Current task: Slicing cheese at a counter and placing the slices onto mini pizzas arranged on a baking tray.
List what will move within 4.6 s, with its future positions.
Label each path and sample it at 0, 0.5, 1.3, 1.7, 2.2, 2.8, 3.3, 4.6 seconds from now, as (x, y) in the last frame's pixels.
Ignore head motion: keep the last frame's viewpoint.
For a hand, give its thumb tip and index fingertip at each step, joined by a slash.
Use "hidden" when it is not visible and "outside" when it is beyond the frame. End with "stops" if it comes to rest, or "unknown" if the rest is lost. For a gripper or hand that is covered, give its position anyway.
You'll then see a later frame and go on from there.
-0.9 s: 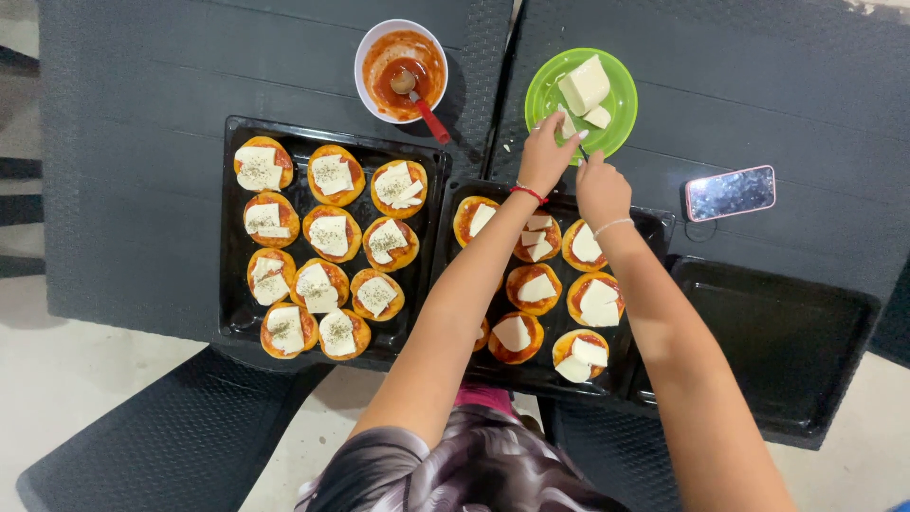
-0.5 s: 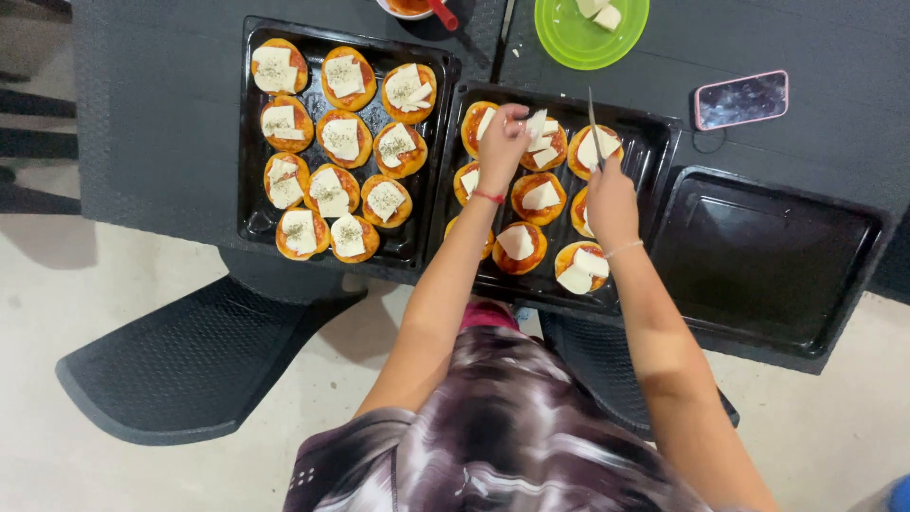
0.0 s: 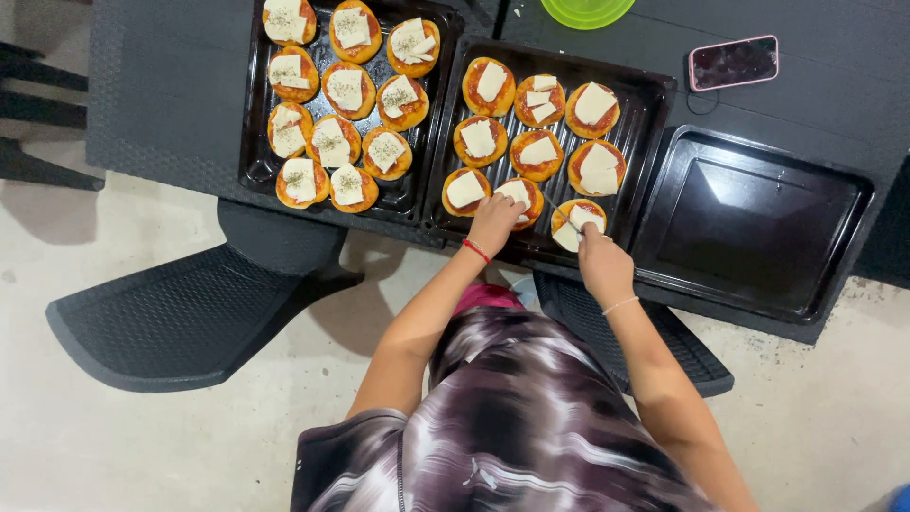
black-handled knife: (574, 226) (549, 217) (621, 58) outside outside outside (595, 66) (587, 203)
white cheese slice: hidden hidden hidden outside outside outside (557, 70) (542, 157)
left hand: (515, 213)/(519, 213) (515, 221)/(515, 219) (534, 175)/(534, 170) (542, 98)/(548, 88) (565, 22)/(566, 3) outside (557, 54)/(552, 54) (531, 178)/(533, 170)
right hand: (583, 237)/(586, 234) (564, 233)/(567, 230) (627, 91)/(629, 82) outside outside/(615, 11) (597, 12)/(606, 25) (595, 107)/(598, 91) (603, 230)/(601, 216)

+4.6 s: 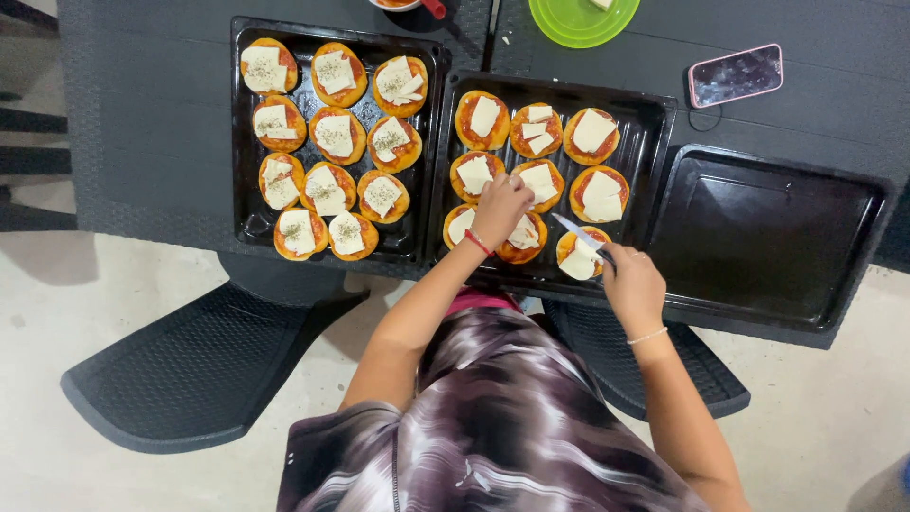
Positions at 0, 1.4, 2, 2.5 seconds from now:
black-handled knife: (589, 240) (574, 257) (605, 39) (626, 33)
left hand: (528, 206)/(530, 199) (518, 248)/(528, 236) (402, 73)/(401, 59) (457, 149)/(462, 135)
right hand: (607, 262)/(605, 248) (582, 263)/(580, 251) (623, 57)/(627, 43) (633, 122)/(642, 96)

